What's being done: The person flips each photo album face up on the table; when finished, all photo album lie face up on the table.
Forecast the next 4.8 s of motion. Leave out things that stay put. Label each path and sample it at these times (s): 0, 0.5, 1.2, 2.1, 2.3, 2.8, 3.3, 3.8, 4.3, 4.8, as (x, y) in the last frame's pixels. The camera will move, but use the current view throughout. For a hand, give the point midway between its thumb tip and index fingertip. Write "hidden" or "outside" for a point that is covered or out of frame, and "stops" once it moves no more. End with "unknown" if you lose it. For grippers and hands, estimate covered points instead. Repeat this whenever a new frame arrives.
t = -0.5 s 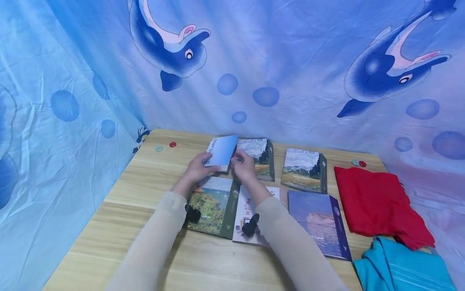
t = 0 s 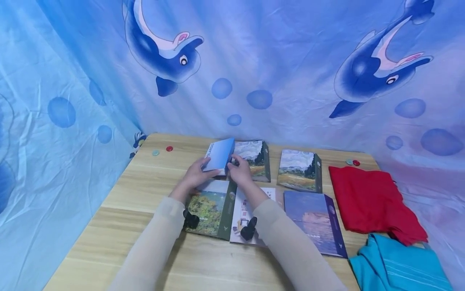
wheat field and cypress photo album: (251, 161) (251, 161) (251, 161) (251, 161) (251, 161) (250, 159) (252, 159) (259, 157) (269, 156) (262, 157)
left hand: (210, 164) (215, 162) (208, 155) (213, 158) (224, 160) (246, 166) (247, 168) (253, 167) (260, 166) (257, 161)
right hand: (225, 159) (227, 157) (219, 159) (245, 158) (257, 156) (266, 162) (264, 162) (272, 159) (273, 153) (266, 155)

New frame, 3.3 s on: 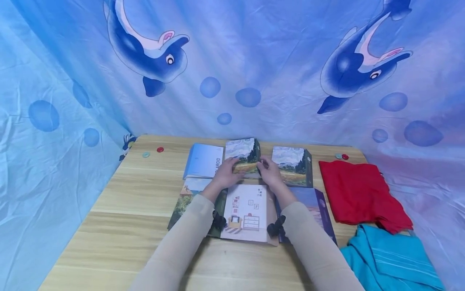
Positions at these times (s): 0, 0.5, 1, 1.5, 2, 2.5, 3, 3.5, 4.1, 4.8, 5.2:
wheat field and cypress photo album: (243, 157) (250, 155) (259, 153) (253, 154) (249, 157) (249, 160) stops
wheat field and cypress photo album: (292, 167) (292, 167) (292, 167) (292, 167) (292, 167) (292, 167) (292, 167) (292, 166) (293, 165) (295, 161) (299, 158)
left hand: (238, 166) (244, 165) (251, 163) (248, 159) (234, 161) (236, 160) (263, 166) (279, 168) (281, 169) (287, 167) (295, 161)
right hand: (255, 160) (263, 156) (263, 150) (257, 153) (253, 160) (256, 159) (282, 151) (305, 159) (313, 162) (311, 159) (311, 153)

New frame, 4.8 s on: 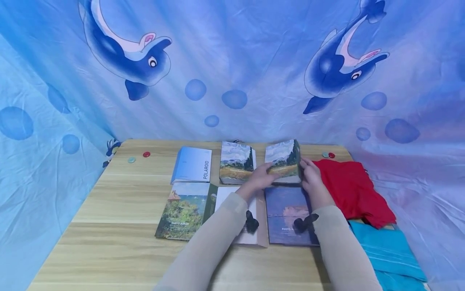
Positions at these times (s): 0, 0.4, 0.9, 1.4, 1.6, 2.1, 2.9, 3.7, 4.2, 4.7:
wheat field and cypress photo album: (283, 161) (286, 158) (285, 158) (274, 157) (275, 156) (284, 163) (280, 165) stops
left hand: (275, 168) (282, 162) (281, 154) (269, 152) (269, 152) (273, 160) (264, 162) (245, 161) (222, 171) (201, 191)
right hand: (298, 158) (297, 153) (291, 150) (277, 159) (279, 159) (294, 164) (292, 163) (285, 160) (261, 171) (241, 182)

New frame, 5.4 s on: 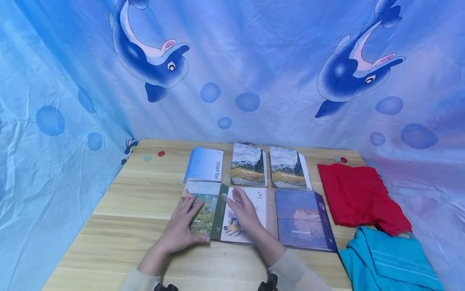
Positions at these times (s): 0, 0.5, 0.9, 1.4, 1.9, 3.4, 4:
green garden painting photo album: (201, 210) (202, 209) (202, 207) (210, 205) (215, 203) (194, 204) (197, 207)
left hand: (202, 221) (199, 223) (193, 221) (202, 212) (206, 204) (182, 202) (173, 205)
right hand: (227, 194) (223, 195) (221, 197) (220, 198) (223, 190) (200, 202) (196, 207)

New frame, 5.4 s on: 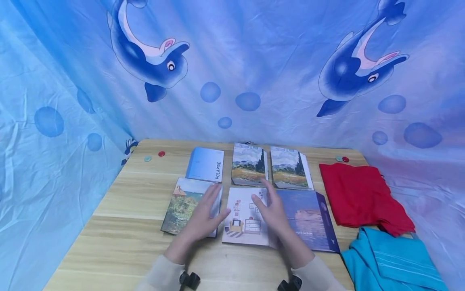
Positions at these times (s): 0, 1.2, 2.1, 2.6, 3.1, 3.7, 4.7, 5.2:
pale pink illustrated photo album: (250, 216) (250, 215) (263, 210) (260, 208) (255, 208) (248, 208) (247, 211) (243, 212)
left hand: (221, 198) (247, 229) (249, 212) (249, 207) (248, 205) (237, 204) (228, 204) (233, 202)
right hand: (253, 188) (263, 206) (279, 199) (267, 197) (261, 198) (260, 201) (262, 202) (274, 197)

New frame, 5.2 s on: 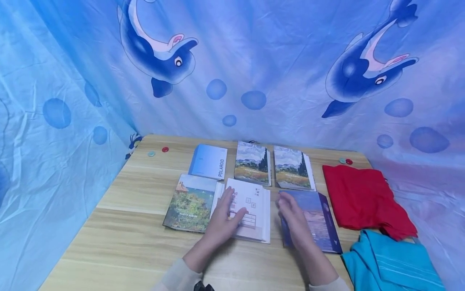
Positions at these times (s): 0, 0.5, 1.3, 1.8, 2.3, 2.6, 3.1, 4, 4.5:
purple seascape photo album: (310, 221) (310, 221) (307, 220) (300, 218) (308, 216) (313, 213) (308, 213) (296, 211) (299, 212)
left hand: (235, 200) (255, 204) (289, 222) (288, 219) (295, 221) (299, 220) (300, 217) (292, 214) (285, 214)
right hand: (277, 197) (302, 194) (322, 206) (319, 206) (328, 208) (327, 203) (317, 202) (302, 208) (308, 209)

